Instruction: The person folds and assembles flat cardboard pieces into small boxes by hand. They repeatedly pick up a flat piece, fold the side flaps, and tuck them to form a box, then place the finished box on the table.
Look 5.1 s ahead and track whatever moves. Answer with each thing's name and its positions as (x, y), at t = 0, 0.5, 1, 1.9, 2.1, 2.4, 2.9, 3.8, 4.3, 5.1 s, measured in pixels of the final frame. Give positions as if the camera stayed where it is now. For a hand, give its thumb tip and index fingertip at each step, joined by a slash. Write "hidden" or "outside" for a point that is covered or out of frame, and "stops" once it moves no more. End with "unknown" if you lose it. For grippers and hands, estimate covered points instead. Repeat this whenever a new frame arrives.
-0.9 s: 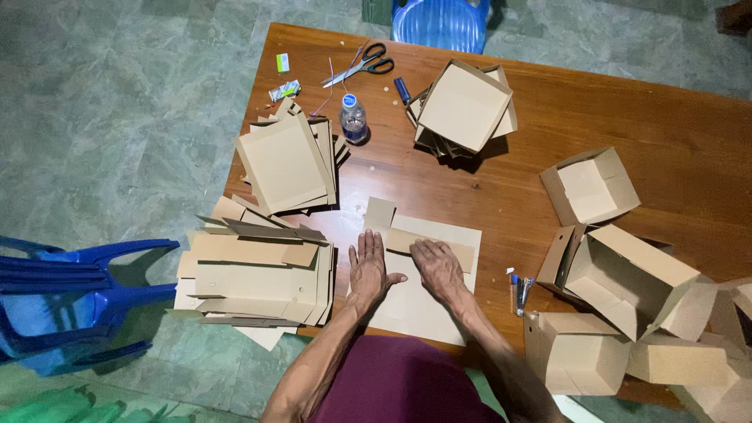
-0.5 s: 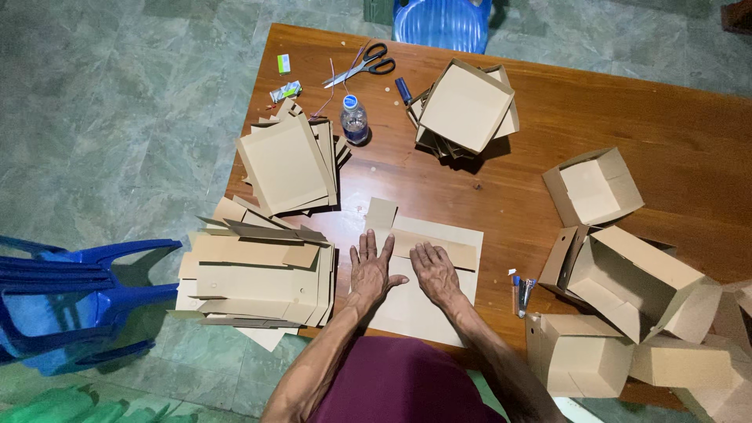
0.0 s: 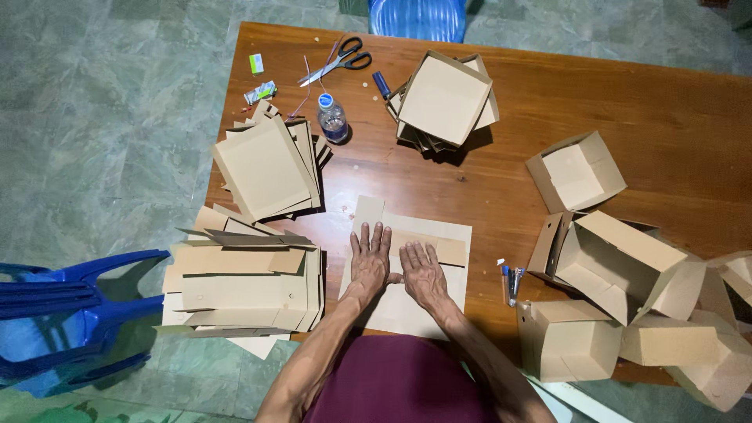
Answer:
left hand: (402, 280)/(386, 227) (411, 284)/(396, 226) (423, 284)/(422, 227) (433, 290)/(429, 234) (422, 285)/(396, 230) (404, 289)/(378, 234) (393, 295)/(363, 249) (396, 284)/(368, 240) (395, 283)/(357, 245) (393, 289)/(373, 232)
right hand: (405, 271)/(404, 248) (421, 261)/(435, 239) (427, 257)/(437, 238) (445, 258)/(443, 243) (443, 264)/(442, 249) (419, 269)/(430, 247) (439, 256)/(430, 241) (385, 216)/(385, 216) (385, 254)/(374, 242) (386, 256)/(384, 247)

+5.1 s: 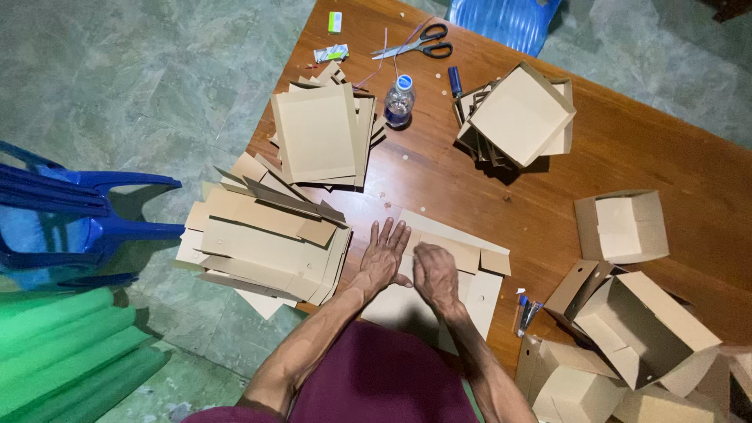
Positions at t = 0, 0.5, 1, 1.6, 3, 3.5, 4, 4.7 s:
flat die-cut cardboard box blank: (437, 282) (434, 277) (438, 279) (436, 296) (453, 258) (447, 275) (442, 280) (441, 277)
left hand: (409, 290)/(405, 227) (412, 287)/(419, 227) (416, 295)/(403, 225) (423, 299)/(417, 240) (387, 247)/(388, 239) (414, 323)/(413, 328) (421, 293)/(427, 254) (420, 288)/(431, 248)
right hand: (416, 256)/(415, 246) (430, 253)/(435, 235) (433, 257)/(437, 238) (444, 272)/(442, 262) (480, 287)/(479, 293) (495, 259)/(495, 244) (487, 256)/(480, 236) (469, 249)/(461, 237)

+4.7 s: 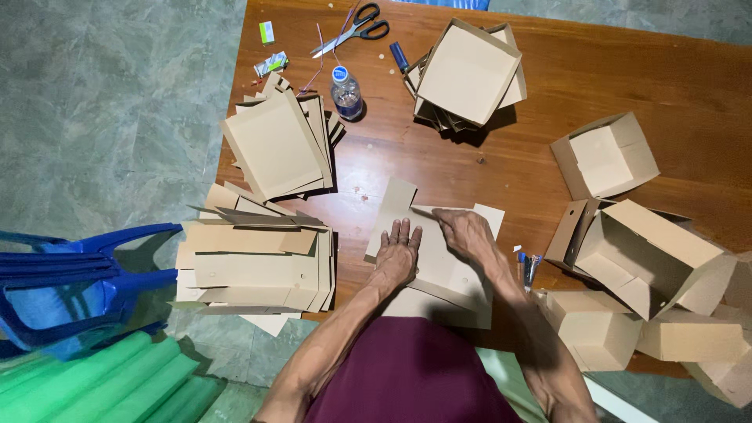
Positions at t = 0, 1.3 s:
left hand: (416, 266)/(416, 225) (428, 279)/(422, 222)
right hand: (443, 219)/(434, 209) (437, 261)/(434, 245)

